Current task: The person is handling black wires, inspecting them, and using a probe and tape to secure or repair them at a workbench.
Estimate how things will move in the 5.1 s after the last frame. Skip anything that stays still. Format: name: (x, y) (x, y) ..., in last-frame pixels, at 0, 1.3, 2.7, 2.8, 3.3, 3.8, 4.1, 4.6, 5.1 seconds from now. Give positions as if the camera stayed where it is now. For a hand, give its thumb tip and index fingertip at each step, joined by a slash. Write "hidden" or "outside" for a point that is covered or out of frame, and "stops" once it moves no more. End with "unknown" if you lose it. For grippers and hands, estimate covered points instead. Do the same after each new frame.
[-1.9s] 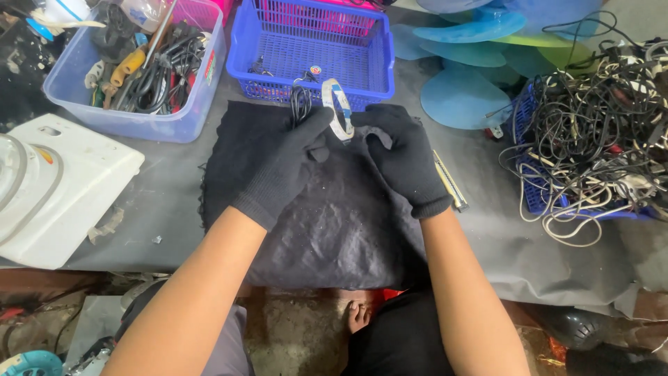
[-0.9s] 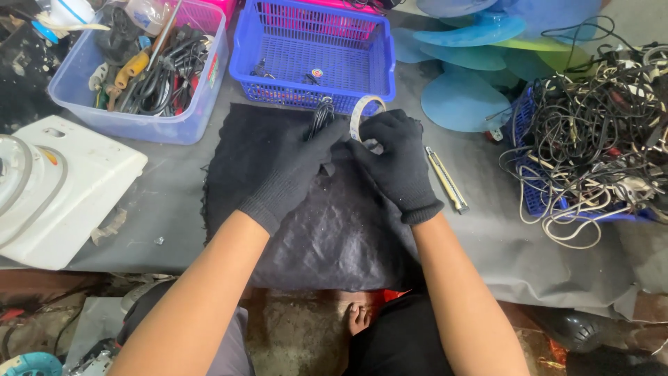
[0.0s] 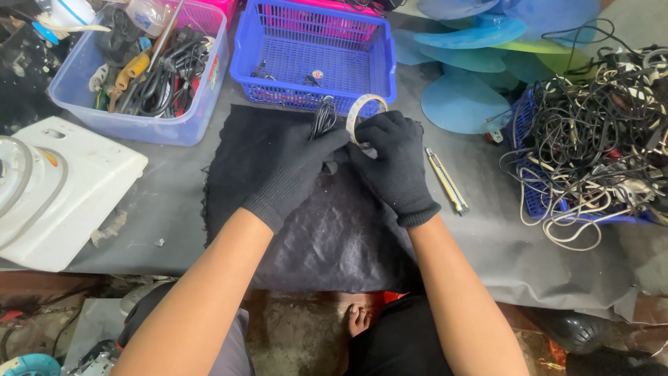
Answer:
coiled black wire bundle: (324, 118) (338, 135) (350, 148) (352, 153) (346, 138) (316, 115) (301, 108) (321, 126) (312, 115)
thin roll of clear tape: (366, 120) (362, 129) (364, 129) (364, 130) (352, 126) (351, 141) (350, 134) (352, 136) (349, 153)
left hand: (356, 126)/(341, 138) (353, 145)/(333, 130) (344, 160)/(338, 138) (344, 158)/(338, 139) (340, 143)/(327, 133) (320, 125)/(304, 137) (311, 123)/(303, 132) (332, 126)/(315, 131) (332, 129)/(321, 140)
right hand: (345, 142)/(357, 143) (344, 150)/(357, 153) (337, 154)/(352, 147) (334, 155)/(349, 149) (347, 150)/(353, 150) (346, 153)/(351, 146) (350, 147)/(355, 137) (343, 151)/(353, 145) (372, 116)/(355, 119)

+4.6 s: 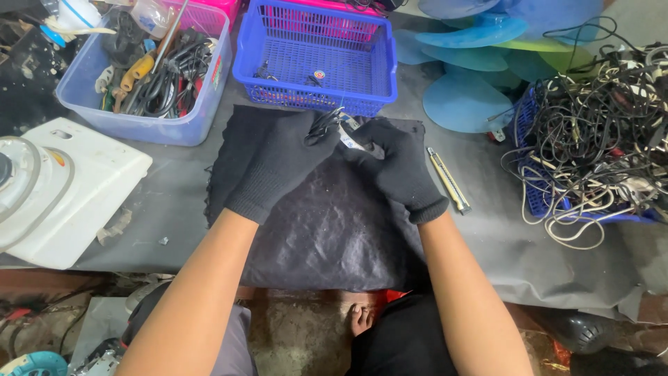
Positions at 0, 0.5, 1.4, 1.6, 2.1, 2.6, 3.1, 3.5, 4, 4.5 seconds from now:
coiled black wire bundle: (323, 125) (313, 114) (332, 131) (330, 131) (323, 127) (315, 119) (310, 125) (318, 129) (323, 129) (332, 134)
thin roll of clear tape: (353, 135) (351, 152) (368, 163) (372, 167) (382, 166) (383, 157) (387, 141) (352, 145) (341, 158) (343, 166)
left hand: (333, 126)/(316, 130) (333, 128)/(322, 139) (359, 156)/(329, 164) (353, 153)/(314, 161) (342, 143)/(307, 146) (348, 139)/(319, 125) (314, 128)/(297, 124) (319, 132)/(302, 142) (327, 136)/(307, 141) (340, 138)/(318, 143)
right hand: (344, 149)/(353, 143) (372, 115)/(356, 118) (363, 147)/(352, 139) (366, 149)/(352, 135) (388, 135)/(376, 139) (388, 126)/(382, 134) (401, 115)/(398, 128) (356, 132)/(353, 128) (340, 141)/(338, 142) (334, 142)/(326, 151)

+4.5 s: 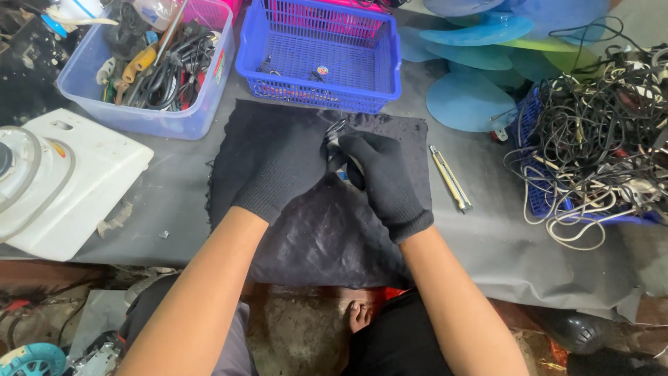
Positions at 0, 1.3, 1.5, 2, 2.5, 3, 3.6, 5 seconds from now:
coiled black wire bundle: (335, 131) (343, 132) (343, 132) (344, 132) (346, 129) (346, 133) (351, 134) (356, 134)
thin roll of clear tape: (345, 162) (351, 163) (348, 160) (344, 162) (345, 161) (333, 174) (334, 171) (342, 164)
left hand: (343, 135)/(321, 139) (342, 143)/(330, 145) (346, 131)/(321, 148) (348, 124)/(327, 142) (348, 132)/(326, 145) (339, 129)/(320, 144) (343, 125)/(324, 148) (356, 133)/(353, 123)
right hand: (337, 138)/(329, 147) (342, 140)/(334, 150) (342, 139)/(336, 152) (343, 139)/(339, 157) (340, 135)/(337, 148) (348, 147)/(349, 106) (340, 137)/(344, 125) (364, 119)/(362, 120)

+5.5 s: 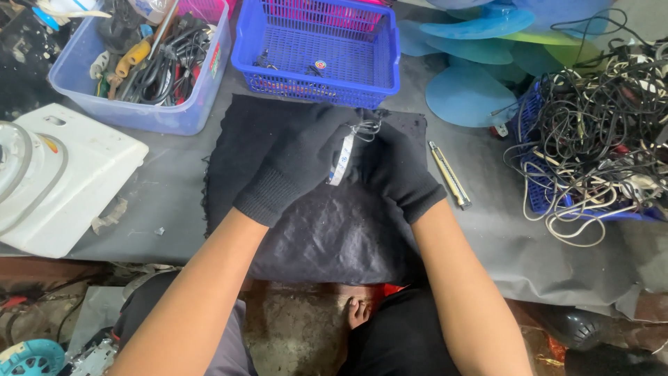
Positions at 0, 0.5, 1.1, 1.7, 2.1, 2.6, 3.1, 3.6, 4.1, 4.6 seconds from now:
coiled black wire bundle: (365, 128) (374, 153) (354, 135) (352, 117) (347, 108) (353, 113) (364, 132) (357, 144) (353, 123) (350, 108)
thin roll of clear tape: (342, 158) (360, 119) (355, 101) (361, 111) (349, 142) (345, 127) (347, 138) (353, 110) (359, 105) (356, 145)
left hand: (356, 128)/(358, 120) (364, 148)/(369, 143) (350, 124)/(338, 132) (340, 118)/(330, 93) (334, 107)/(336, 107) (336, 108)/(336, 115) (348, 124)/(344, 122) (364, 136)/(344, 144) (342, 105)/(322, 109) (333, 110)/(328, 115)
right hand: (355, 101)/(343, 114) (377, 118)/(370, 127) (352, 118)/(356, 120) (361, 101)/(345, 142) (348, 125)/(339, 139) (341, 119)/(336, 132) (380, 90)/(352, 96) (351, 120)/(353, 115) (361, 116)/(367, 123) (343, 125)/(338, 151)

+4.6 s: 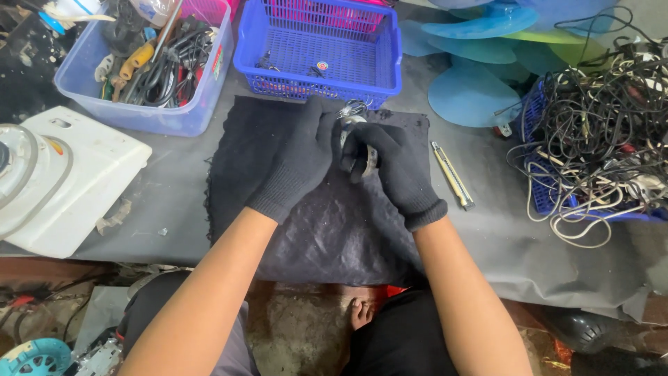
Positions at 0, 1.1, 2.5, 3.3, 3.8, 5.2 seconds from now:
coiled black wire bundle: (351, 109) (361, 130) (352, 117) (369, 120) (392, 123) (376, 129)
thin roll of clear tape: (357, 145) hidden hidden (359, 139) (379, 152) (367, 155)
yellow utility knife: (452, 175) (452, 175) (452, 175) (452, 175) (452, 159) (418, 127)
left hand: (334, 111)/(329, 116) (342, 119)/(347, 130) (356, 122)/(352, 115) (356, 117)/(354, 132) (381, 123)/(382, 123) (366, 128)/(371, 131)
right hand: (344, 125)/(339, 151) (345, 134)/(359, 122) (351, 130)/(359, 138) (348, 132)/(361, 132) (436, 150)/(449, 146) (373, 127)/(381, 127)

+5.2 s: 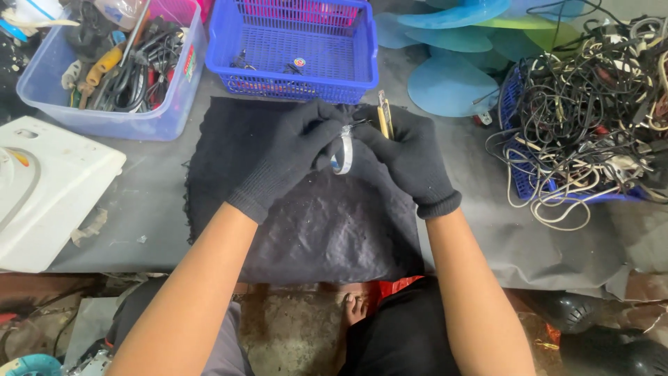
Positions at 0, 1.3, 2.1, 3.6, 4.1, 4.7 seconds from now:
coiled black wire bundle: (349, 124) (345, 123) (338, 112) (334, 121) (340, 119) (350, 117)
yellow utility knife: (386, 120) (382, 127) (367, 131) (399, 113) (405, 112) (408, 109)
left hand: (340, 124)/(345, 126) (347, 123)/(346, 122) (335, 122)/(330, 119) (348, 128)/(335, 107) (353, 124)/(339, 118) (346, 133)/(345, 152)
right hand: (345, 122)/(354, 122) (347, 121)/(349, 116) (329, 135)/(332, 134) (358, 98)/(364, 100) (363, 92)/(369, 96) (369, 90)/(372, 98)

